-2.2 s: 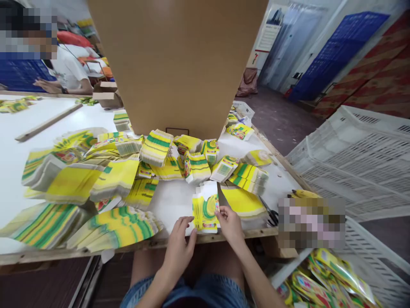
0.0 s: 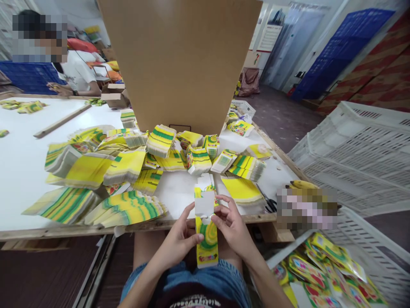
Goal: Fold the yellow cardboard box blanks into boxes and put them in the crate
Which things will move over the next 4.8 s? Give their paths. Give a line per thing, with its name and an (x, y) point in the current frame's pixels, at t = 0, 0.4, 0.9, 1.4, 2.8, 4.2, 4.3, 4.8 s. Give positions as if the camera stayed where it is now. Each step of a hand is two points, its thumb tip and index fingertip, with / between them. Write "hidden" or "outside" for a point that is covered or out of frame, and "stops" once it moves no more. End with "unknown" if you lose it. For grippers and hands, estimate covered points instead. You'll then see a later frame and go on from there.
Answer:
yellow cardboard box blank: hidden (205, 193) (205, 193) (205, 193) (209, 200) (207, 233) (207, 235) (210, 233)
left hand: (205, 236)/(198, 203) (204, 229)/(204, 209) (206, 229)/(204, 205) (206, 226)/(202, 206) (199, 199)/(203, 198) (205, 224)/(201, 201) (206, 224)/(205, 204) (209, 222)/(207, 206)
right hand: (213, 214)/(213, 201) (211, 222)/(208, 208) (210, 220)/(210, 206) (207, 218)/(205, 207) (220, 204)/(219, 214) (214, 214)/(210, 215) (220, 208)/(220, 199) (209, 215)/(209, 208)

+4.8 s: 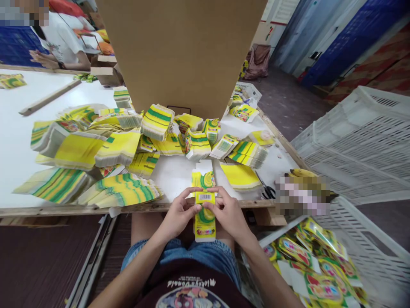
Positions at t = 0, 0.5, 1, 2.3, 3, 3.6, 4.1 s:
yellow cardboard box blank: (205, 216) (236, 238) (274, 265) stops
yellow cardboard box blank: (204, 180) (204, 180) (201, 182) (194, 204) (198, 215) (202, 214) (284, 271)
left hand: (204, 206)/(203, 190) (211, 203)/(214, 191) (197, 182)/(193, 177) (198, 194)/(200, 199) (202, 213)/(199, 189) (204, 210)/(205, 195) (209, 203)/(211, 193)
right hand: (204, 199)/(205, 192) (241, 204)/(239, 205) (204, 187)/(208, 186) (206, 198)/(207, 196) (210, 202)/(208, 207) (207, 205)/(206, 196) (268, 225)/(270, 224)

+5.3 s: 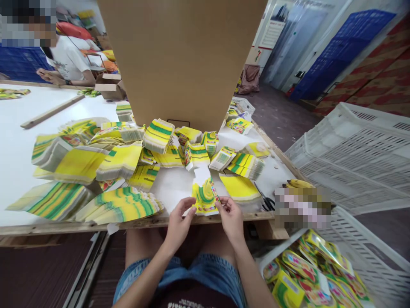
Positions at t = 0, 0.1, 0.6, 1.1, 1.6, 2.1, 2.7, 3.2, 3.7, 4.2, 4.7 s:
yellow cardboard box blank: (205, 196) (204, 200) (204, 206) (201, 214) (202, 221) (207, 236) (209, 232) (286, 287) stops
yellow cardboard box blank: hidden hidden hidden hidden hidden (201, 191) (201, 191) (201, 191) (204, 195) (205, 214) (206, 226)
left hand: (196, 207)/(197, 198) (195, 203)/(197, 195) (203, 212)/(209, 200) (201, 211)/(206, 205) (197, 217)/(191, 197) (206, 236)/(201, 204) (208, 228)/(207, 207) (213, 218)/(214, 202) (200, 212)/(199, 199) (202, 214)/(210, 208) (204, 216)/(199, 201)
right hand: (216, 200)/(217, 200) (214, 204)/(215, 202) (207, 214)/(209, 211) (207, 219)/(205, 217) (209, 219)/(213, 201) (214, 221)/(212, 215) (211, 222)/(211, 211) (274, 240)/(280, 229) (215, 200)/(217, 199) (210, 217)/(210, 214) (212, 214)/(212, 201)

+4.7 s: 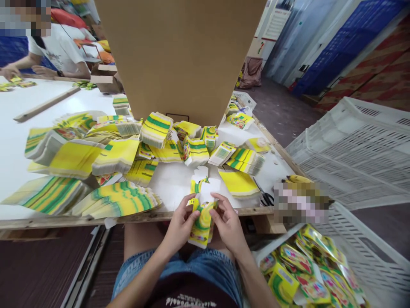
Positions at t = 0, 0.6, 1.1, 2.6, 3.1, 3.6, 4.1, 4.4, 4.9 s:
yellow cardboard box blank: (203, 222) (208, 225) (206, 233) (269, 248) (283, 286) stops
yellow cardboard box blank: (199, 185) (199, 185) (199, 185) (199, 185) (199, 191) (198, 203) (199, 208) (200, 215) (204, 237)
left hand: (202, 212)/(197, 196) (205, 215)/(198, 197) (206, 227)/(204, 214) (220, 222)/(222, 211) (199, 215)/(200, 226) (192, 199)/(199, 193) (197, 202)/(201, 199) (198, 211)/(191, 192) (203, 231)/(196, 199)
right hand: (210, 210)/(210, 196) (213, 206)/(217, 191) (212, 215)/(210, 216) (262, 229)/(261, 227) (203, 197)/(208, 198) (209, 207)/(210, 203) (205, 212)/(204, 214) (206, 214)/(212, 200) (213, 214)/(213, 205)

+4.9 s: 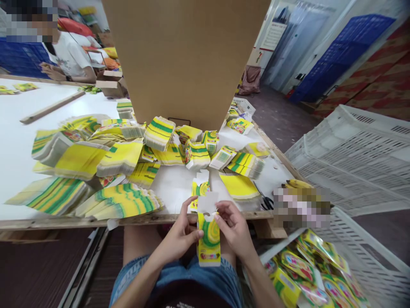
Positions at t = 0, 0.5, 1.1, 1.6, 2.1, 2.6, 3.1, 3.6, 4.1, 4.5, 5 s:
yellow cardboard box blank: (209, 234) (208, 229) (206, 226) (208, 228) (219, 241) (275, 257) stops
yellow cardboard box blank: (201, 186) (201, 186) (201, 186) (201, 186) (201, 186) (201, 186) (203, 198) (199, 204) (197, 205) (205, 227) (200, 221)
left hand: (206, 232)/(199, 201) (208, 229)/(211, 206) (205, 225)/(207, 202) (209, 221)/(205, 199) (217, 218)/(221, 211) (207, 213)/(209, 200) (194, 195)/(200, 191) (194, 202)/(203, 197) (194, 201)/(185, 192) (200, 219)/(196, 209) (196, 216)/(196, 202)
right hand: (216, 215)/(215, 206) (215, 219)/(211, 207) (214, 217)/(210, 205) (209, 215)/(209, 203) (231, 218)/(228, 220) (212, 203)/(213, 200) (214, 202)/(214, 199) (205, 208)/(206, 206) (199, 209)/(203, 203) (208, 213)/(206, 211) (210, 204)/(205, 199)

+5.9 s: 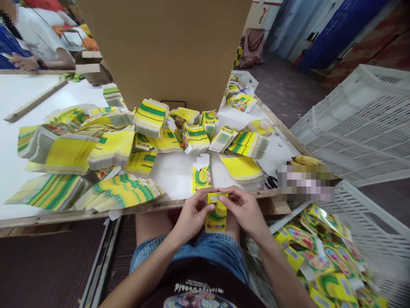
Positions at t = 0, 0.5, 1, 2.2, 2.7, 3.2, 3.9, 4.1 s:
yellow cardboard box blank: (217, 212) (285, 263) (285, 263) (285, 263) (285, 263) hidden hidden hidden
yellow cardboard box blank: (202, 175) (203, 176) (196, 192) (201, 210) (205, 206) (280, 259) (280, 259) hidden
yellow cardboard box blank: hidden hidden hidden (196, 174) (196, 174) (196, 174) (199, 178) (198, 184)
left hand: (217, 205)/(218, 189) (205, 196)/(209, 188) (191, 187)/(201, 181) (199, 205)/(198, 185) (203, 201)/(202, 184) (205, 193)/(209, 185) (197, 191)/(199, 180) (188, 181)/(193, 178)
right hand: (224, 198)/(222, 194) (206, 183)/(210, 186) (203, 194)/(206, 191) (212, 191)/(215, 178) (205, 196)/(205, 184) (283, 204)/(290, 201) (209, 178)/(211, 181) (211, 184)/(212, 185)

